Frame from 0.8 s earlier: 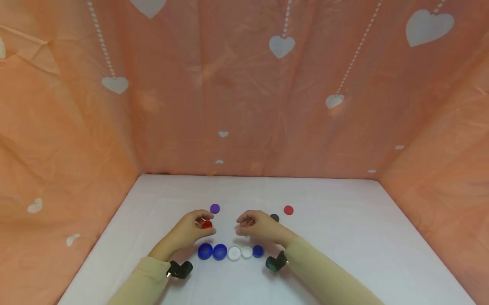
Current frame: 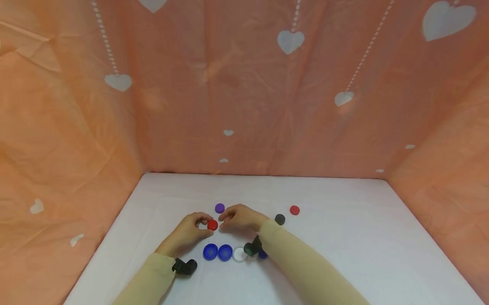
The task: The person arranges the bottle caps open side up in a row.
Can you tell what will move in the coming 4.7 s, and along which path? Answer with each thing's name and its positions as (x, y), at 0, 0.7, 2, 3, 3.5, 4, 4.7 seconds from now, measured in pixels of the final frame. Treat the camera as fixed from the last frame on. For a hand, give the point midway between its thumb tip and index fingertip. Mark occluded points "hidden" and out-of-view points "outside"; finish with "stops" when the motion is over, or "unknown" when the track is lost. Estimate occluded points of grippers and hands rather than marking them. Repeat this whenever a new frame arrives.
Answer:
red bottle cap: (212, 225) (215, 223) (255, 229) (256, 228) (258, 229) (263, 230) (275, 245)
left hand: (210, 227) (213, 225) (249, 229) (249, 228) (252, 226) (257, 231) (272, 250)
right hand: (216, 225) (215, 225) (254, 231) (257, 229) (259, 230) (263, 231) (275, 247)

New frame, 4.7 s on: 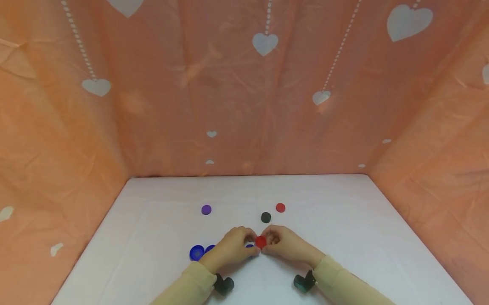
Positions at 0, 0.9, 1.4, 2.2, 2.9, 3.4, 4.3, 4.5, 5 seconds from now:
left hand: (257, 247) (256, 254) (256, 254) (256, 231) (256, 226) (256, 226) (258, 222) (259, 222) (260, 218)
right hand: (260, 245) (259, 251) (259, 252) (269, 224) (262, 223) (261, 224) (262, 220) stops

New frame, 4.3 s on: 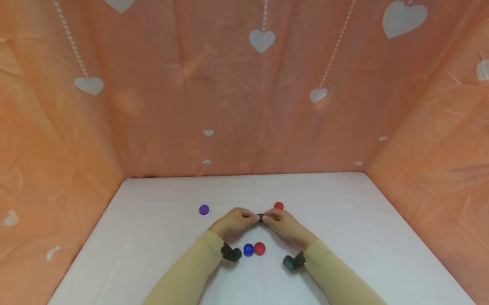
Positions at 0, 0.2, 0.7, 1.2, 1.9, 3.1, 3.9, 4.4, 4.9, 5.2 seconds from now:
black bottle cap: (261, 218) (261, 218) (264, 217) (263, 220) (262, 221) (272, 241) (270, 245) stops
left hand: (256, 221) (257, 221) (258, 218) (257, 220) (256, 220) (268, 247) (265, 248) (252, 235) (199, 210) (197, 211)
right hand: (260, 220) (260, 219) (263, 218) (265, 220) (263, 222) (271, 242) (270, 247) (263, 238) (225, 213) (211, 213)

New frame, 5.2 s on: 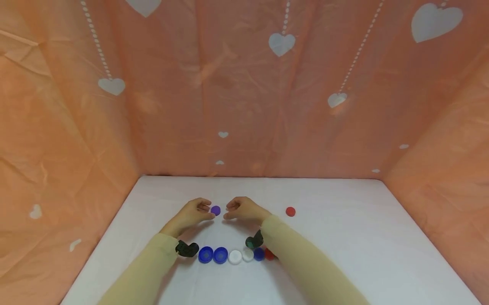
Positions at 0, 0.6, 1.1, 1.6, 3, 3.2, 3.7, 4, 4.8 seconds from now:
purple bottle cap: (215, 210) (216, 211) (218, 211) (220, 210) (253, 212) (255, 213) (258, 212) (258, 213) (267, 220)
left hand: (209, 211) (212, 215) (214, 213) (216, 212) (248, 213) (249, 212) (252, 211) (252, 210) (262, 221)
right hand: (223, 214) (218, 213) (218, 214) (219, 213) (253, 210) (255, 210) (259, 211) (260, 211) (269, 220)

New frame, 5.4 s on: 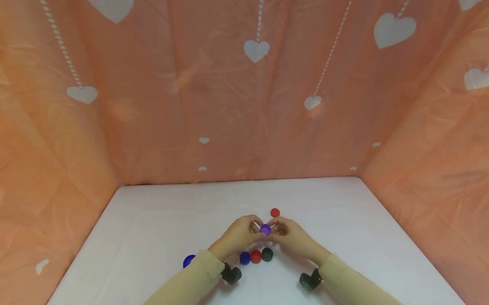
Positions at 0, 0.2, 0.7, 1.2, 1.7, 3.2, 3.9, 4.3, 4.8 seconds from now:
purple bottle cap: (265, 230) (270, 236) (277, 246) (278, 252) stops
left hand: (262, 233) (267, 240) (273, 254) (271, 256) (272, 256) (264, 220) (264, 219) (265, 217) (265, 215)
right hand: (264, 232) (268, 238) (276, 249) (277, 253) (277, 254) (269, 220) (268, 218) (269, 216) (269, 214)

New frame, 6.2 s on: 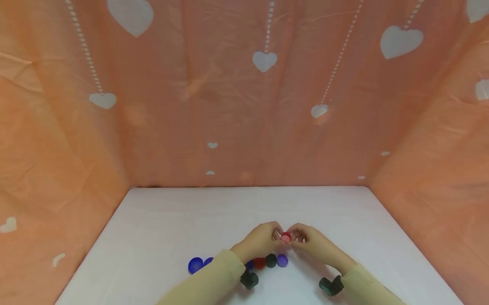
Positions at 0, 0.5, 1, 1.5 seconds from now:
red bottle cap: (286, 237) (290, 246) (292, 254) (292, 258)
left hand: (281, 242) (285, 250) (286, 262) (284, 265)
right hand: (283, 240) (286, 250) (290, 257) (289, 260)

